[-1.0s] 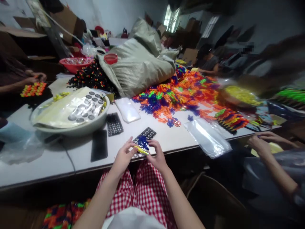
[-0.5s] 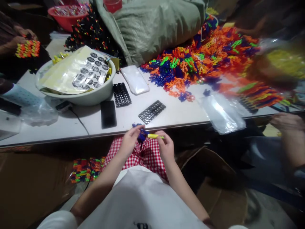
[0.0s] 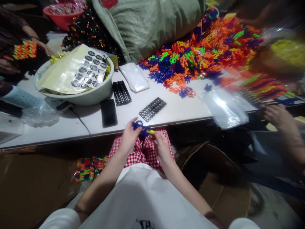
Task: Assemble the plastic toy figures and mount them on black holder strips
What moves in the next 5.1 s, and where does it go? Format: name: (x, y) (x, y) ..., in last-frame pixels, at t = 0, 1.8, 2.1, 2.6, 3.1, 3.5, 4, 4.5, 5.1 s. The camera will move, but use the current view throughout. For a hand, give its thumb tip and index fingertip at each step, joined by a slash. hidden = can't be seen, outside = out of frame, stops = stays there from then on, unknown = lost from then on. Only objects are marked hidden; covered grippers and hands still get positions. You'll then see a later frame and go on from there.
blue plastic toy figure: (140, 128) (143, 94) stops
yellow-capped small tube: (151, 132) (149, 92) stops
orange plastic toy figure: hidden (170, 96) (176, 96) (156, 119) (154, 125) (144, 115) (143, 118) (143, 120) (143, 142)
yellow-capped small tube: hidden hidden hidden (149, 119) (145, 129) (122, 124) (132, 123) (145, 121) (159, 139)
left hand: (143, 126)/(138, 117) (108, 78)/(108, 82) (105, 75)/(105, 77) (148, 122)/(154, 120) (150, 136)/(155, 128) (139, 122)/(144, 118) unknown
right hand: (155, 132)/(153, 134) (167, 96)/(166, 95) (174, 96)/(173, 95) (151, 132)/(148, 128) (152, 129)/(153, 127) (144, 124)/(146, 121) unknown

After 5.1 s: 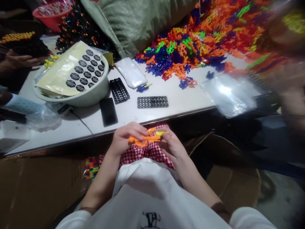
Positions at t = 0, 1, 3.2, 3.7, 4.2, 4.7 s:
orange plastic toy figure: (143, 138) (146, 143) (136, 101) stops
yellow-capped small tube: (160, 134) (155, 137) (142, 102) stops
yellow sheet of black oval stickers: (74, 70) (74, 70) (132, 63) (123, 76) stops
clear bags with blue printed labels: hidden hidden (71, 74) (78, 65) (74, 60) (74, 69)
left hand: (139, 143)/(141, 141) (141, 144)/(147, 144) (129, 68)/(124, 61) (81, 70)/(61, 60) (65, 57)/(61, 55) (66, 66)/(62, 65)
right hand: (161, 134)/(159, 131) (154, 133)/(151, 133) (169, 99)/(171, 95) stops

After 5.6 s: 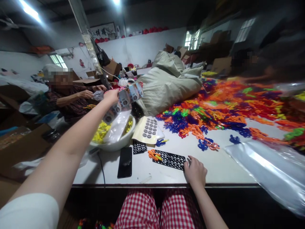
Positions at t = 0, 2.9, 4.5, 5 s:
clear bags with blue printed labels: (124, 100) (158, 146) (146, 126) (146, 126)
yellow-capped small tube: hidden hidden (148, 124) (216, 198)
left hand: (118, 98)/(120, 95) (151, 138)/(151, 135) unknown

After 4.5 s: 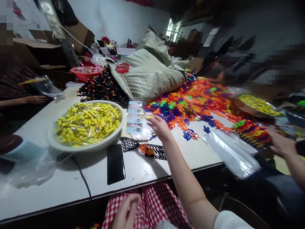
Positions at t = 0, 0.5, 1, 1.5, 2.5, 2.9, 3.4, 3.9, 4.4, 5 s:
red plastic toy figure: hidden hidden hidden (170, 134) (155, 162) (149, 169) (149, 176) (145, 177) (144, 178) (142, 157)
yellow-capped small tube: (148, 117) (200, 180) hidden hidden (166, 157) (157, 166) (160, 169) (159, 172) (158, 174) (146, 169)
right hand: (148, 118)/(147, 116) (208, 177)/(202, 173) (177, 138)/(174, 133) (173, 138)/(171, 139) (169, 158)/(168, 154) (157, 162)/(155, 166) (157, 167)/(154, 168) (155, 172)/(157, 171) (154, 174)/(158, 173) unknown

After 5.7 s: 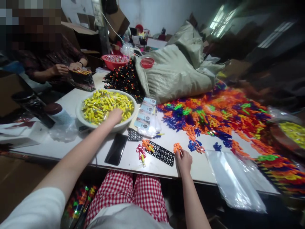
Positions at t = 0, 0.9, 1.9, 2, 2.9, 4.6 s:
orange plastic toy figure: (178, 148) (151, 150) (147, 150) (147, 150) (146, 151) (139, 146)
yellow-capped small tube: hidden (159, 154) (153, 159) (153, 159) (152, 160) (142, 148)
blue plastic toy figure: (193, 146) (193, 146) (193, 146) (193, 146) (193, 146) (185, 156)
left hand: (122, 116)/(123, 115) (155, 156)/(157, 152) (149, 148)/(149, 145) (149, 148)/(150, 146) (150, 151)/(150, 149) (116, 121)/(116, 117)
right hand: (178, 152)/(178, 150) (159, 156)/(156, 153) (156, 160)/(154, 158) (156, 160)/(153, 157) (155, 162)/(153, 165) (181, 159)/(183, 154)

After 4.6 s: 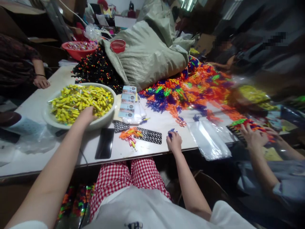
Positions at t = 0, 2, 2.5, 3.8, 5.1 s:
blue plastic toy figure: (172, 133) (144, 155) (133, 167) (132, 187) (122, 168)
yellow-capped small tube: hidden (153, 150) (154, 158) (140, 188) hidden
left hand: (97, 118)/(96, 113) (135, 147)/(137, 137) (132, 163)/(133, 152) (134, 181)/(132, 172) (122, 154)/(118, 140)
right hand: (168, 137)/(169, 132) (144, 148)/(144, 155) (149, 159)/(146, 157) (134, 194)/(142, 198) (130, 170)/(130, 168)

